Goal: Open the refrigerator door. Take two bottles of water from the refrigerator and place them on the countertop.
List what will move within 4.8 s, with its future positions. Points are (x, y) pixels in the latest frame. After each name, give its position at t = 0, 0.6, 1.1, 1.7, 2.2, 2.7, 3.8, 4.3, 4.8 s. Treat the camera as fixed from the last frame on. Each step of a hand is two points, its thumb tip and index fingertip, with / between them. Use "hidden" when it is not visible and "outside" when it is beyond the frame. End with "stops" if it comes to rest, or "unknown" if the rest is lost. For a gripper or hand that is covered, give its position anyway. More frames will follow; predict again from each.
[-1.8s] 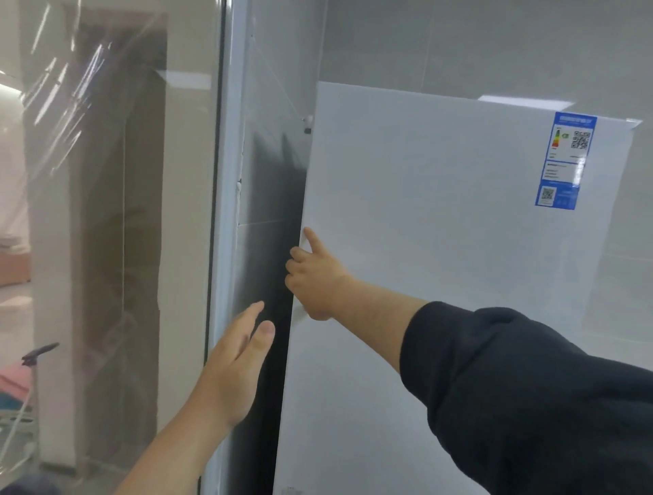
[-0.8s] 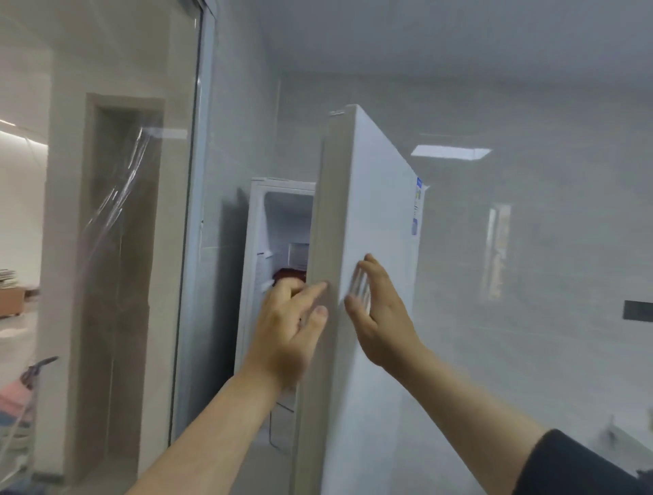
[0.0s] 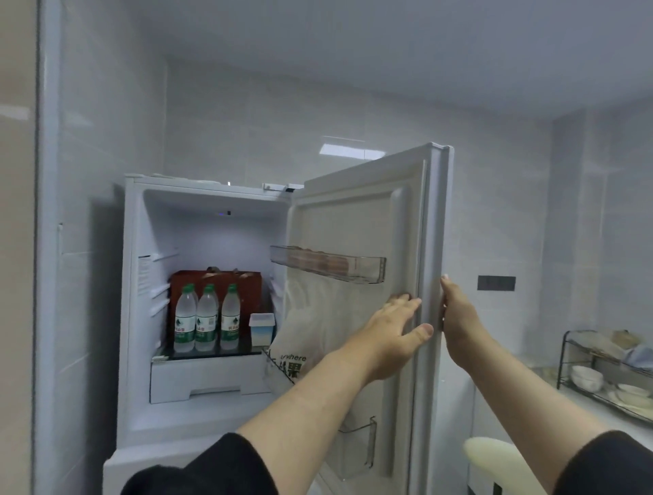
white refrigerator door: (357, 327) (378, 315) stops
green-capped water bottle: (185, 320) (185, 320) (185, 320) (185, 320) (183, 318) (178, 289) (450, 395) outside hidden
green-capped water bottle: (206, 319) (206, 319) (206, 319) (206, 319) (204, 318) (206, 289) (579, 473) hidden hidden
left hand: (427, 325)/(416, 296) (180, 289)/(164, 252) (145, 279)/(139, 259) (192, 298)/(175, 292) (193, 316)/(184, 311) (188, 287)/(178, 274) (504, 418)/(482, 348) outside unknown
right hand: (439, 270)/(428, 278) (229, 287)/(248, 248) (180, 280)/(201, 260) (198, 303)/(213, 299) (194, 313)/(211, 305) (196, 282)/(212, 271) (543, 423)/(617, 380) unknown

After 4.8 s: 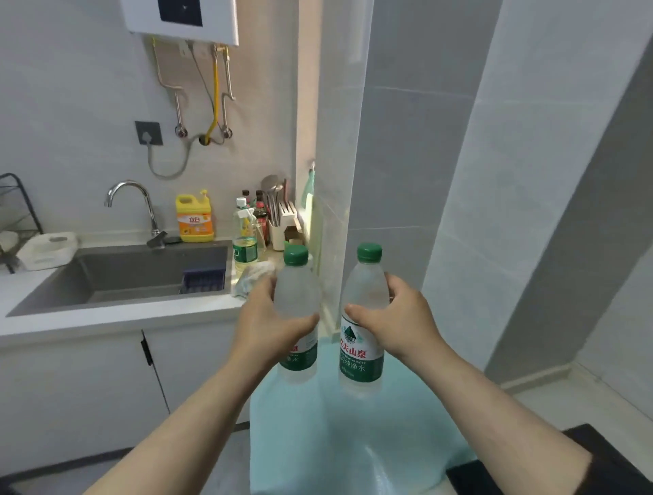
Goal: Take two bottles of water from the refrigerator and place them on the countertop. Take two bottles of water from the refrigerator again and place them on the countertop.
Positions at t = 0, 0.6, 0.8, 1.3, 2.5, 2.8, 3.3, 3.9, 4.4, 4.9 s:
green-capped water bottle: (297, 312) (305, 332) (305, 330) (300, 327) stops
green-capped water bottle: (364, 319) (334, 325) stops
left hand: (320, 316)/(294, 280) (319, 333)/(306, 316) (320, 332)/(306, 314) (301, 289)/(274, 257) unknown
right hand: (343, 308)/(359, 284) (324, 326)/(335, 308) (322, 326)/(334, 307) (320, 290)/(337, 262) unknown

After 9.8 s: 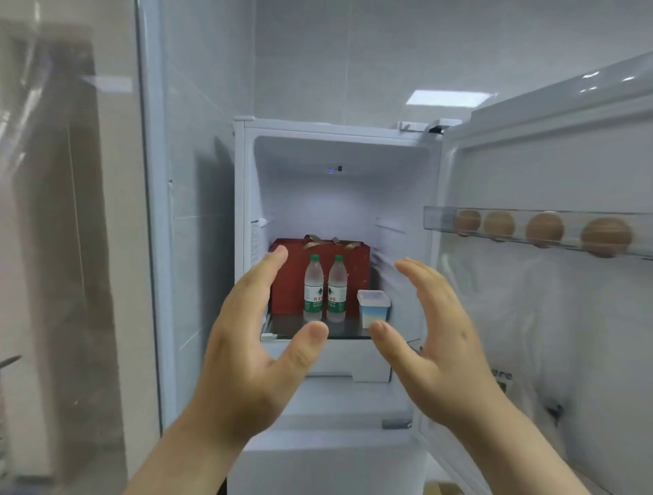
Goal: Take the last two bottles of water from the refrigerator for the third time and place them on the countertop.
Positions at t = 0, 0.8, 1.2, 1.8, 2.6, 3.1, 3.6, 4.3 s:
green-capped water bottle: (313, 289) (313, 289) (313, 283) (312, 279) (354, 245) (610, 275) hidden hidden
green-capped water bottle: (337, 289) (337, 289) (335, 284) (338, 282) (405, 249) outside hidden hidden
left hand: (318, 324)/(288, 247) (316, 273)/(296, 257) (326, 282)/(309, 276) (322, 283)/(312, 278) (367, 262)/(363, 243) outside/(647, 278) unknown
right hand: (375, 323)/(390, 257) (330, 273)/(345, 256) (326, 282)/(342, 279) (328, 286)/(340, 282) (387, 268)/(400, 250) outside unknown

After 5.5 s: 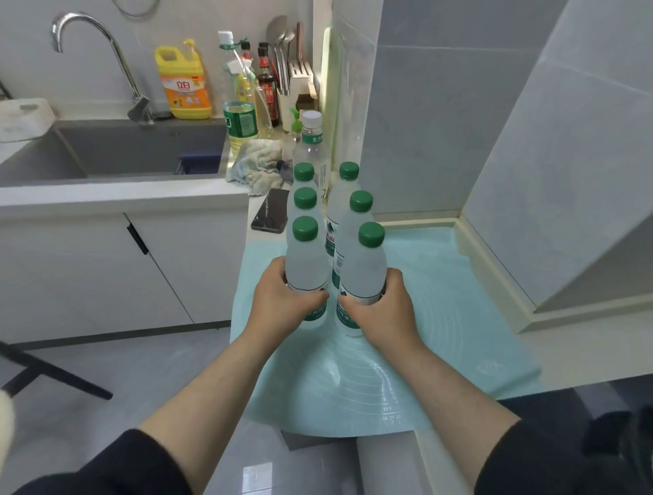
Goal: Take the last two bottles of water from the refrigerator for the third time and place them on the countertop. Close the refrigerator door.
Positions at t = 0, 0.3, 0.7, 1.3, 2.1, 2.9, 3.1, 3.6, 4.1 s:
left hand: (328, 294)/(305, 262) (315, 280)/(270, 239) unknown
right hand: (338, 299)/(368, 275) (347, 285)/(379, 250) unknown

